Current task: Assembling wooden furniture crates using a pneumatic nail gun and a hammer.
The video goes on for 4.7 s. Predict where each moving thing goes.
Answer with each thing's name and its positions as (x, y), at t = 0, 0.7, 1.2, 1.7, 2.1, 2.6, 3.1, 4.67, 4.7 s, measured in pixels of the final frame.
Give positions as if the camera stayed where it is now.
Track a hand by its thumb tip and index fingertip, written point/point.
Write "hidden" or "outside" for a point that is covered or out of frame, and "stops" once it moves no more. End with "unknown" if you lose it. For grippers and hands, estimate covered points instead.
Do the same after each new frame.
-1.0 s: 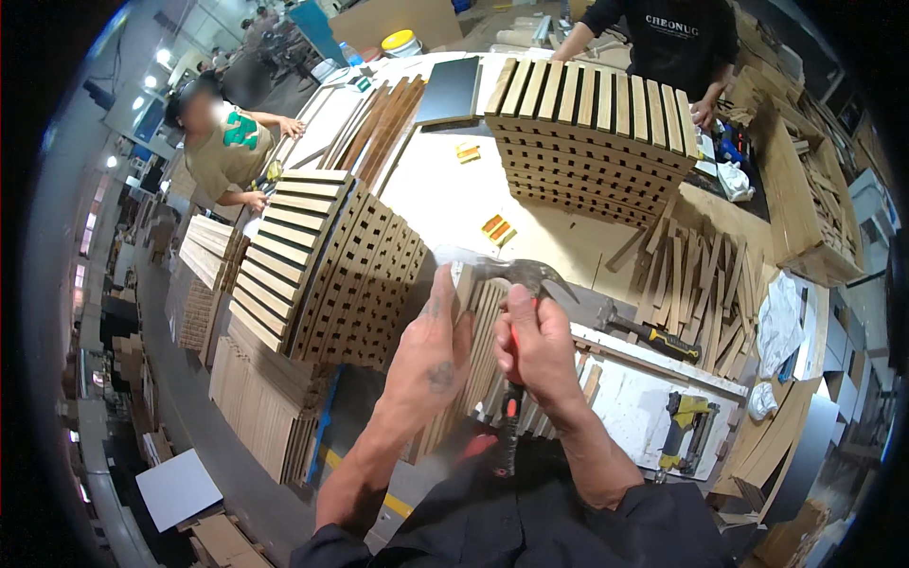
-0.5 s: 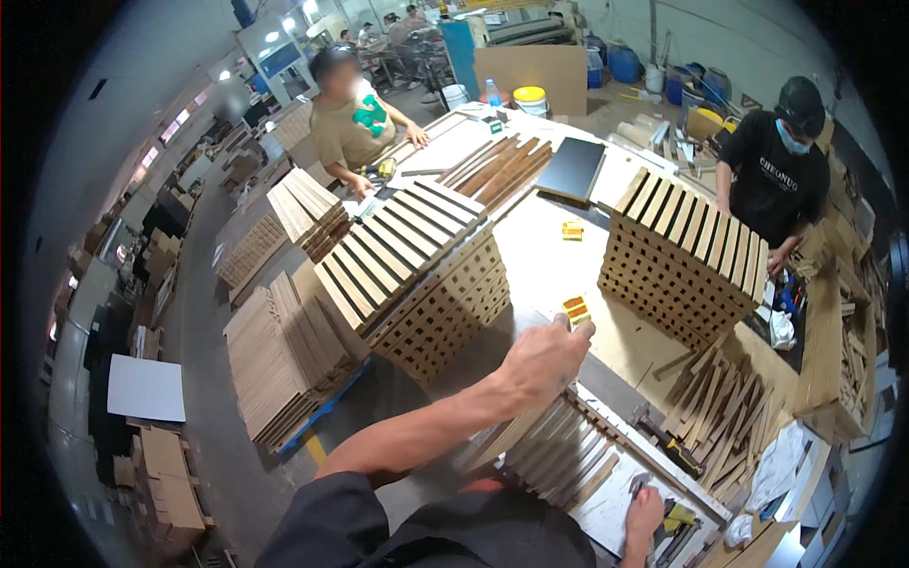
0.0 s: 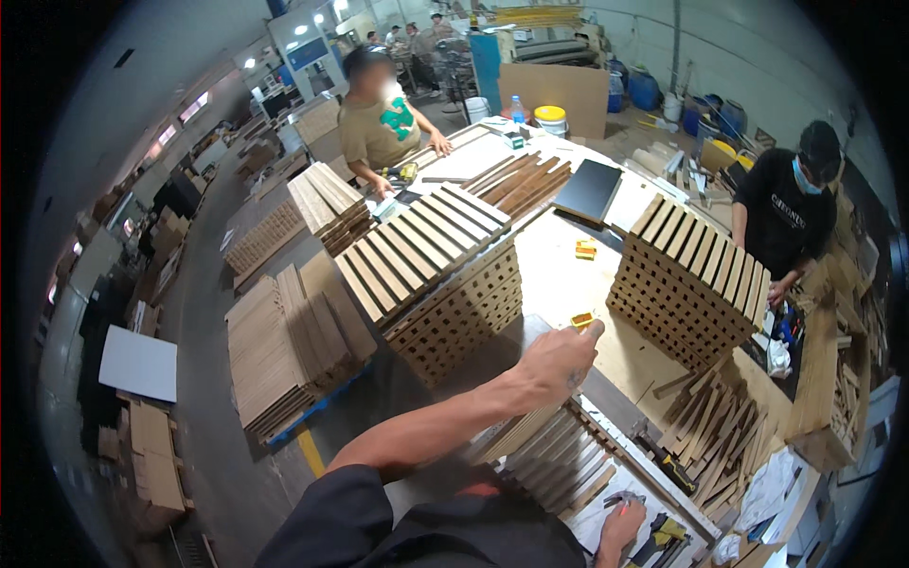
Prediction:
slatted wooden panel with black backing: (528, 417) (583, 413) (581, 427) (565, 433) (574, 446) (540, 426) (532, 432) (426, 230) (421, 232)
left hand: (592, 359)/(588, 342) (476, 361)/(464, 323) (477, 351)/(472, 319) (446, 368)/(442, 337) (454, 409)/(445, 351) (458, 420)/(451, 403) (449, 419)/(442, 407) (365, 277)/(371, 279) (362, 278)/(369, 281)
right hand: (620, 507)/(632, 500) (658, 472)/(665, 451) (671, 488)/(679, 465) (668, 485)/(674, 466) (670, 480)/(685, 456) (617, 434)/(622, 417) (603, 442)/(606, 425) (483, 156)/(485, 138) (474, 158)/(476, 141)

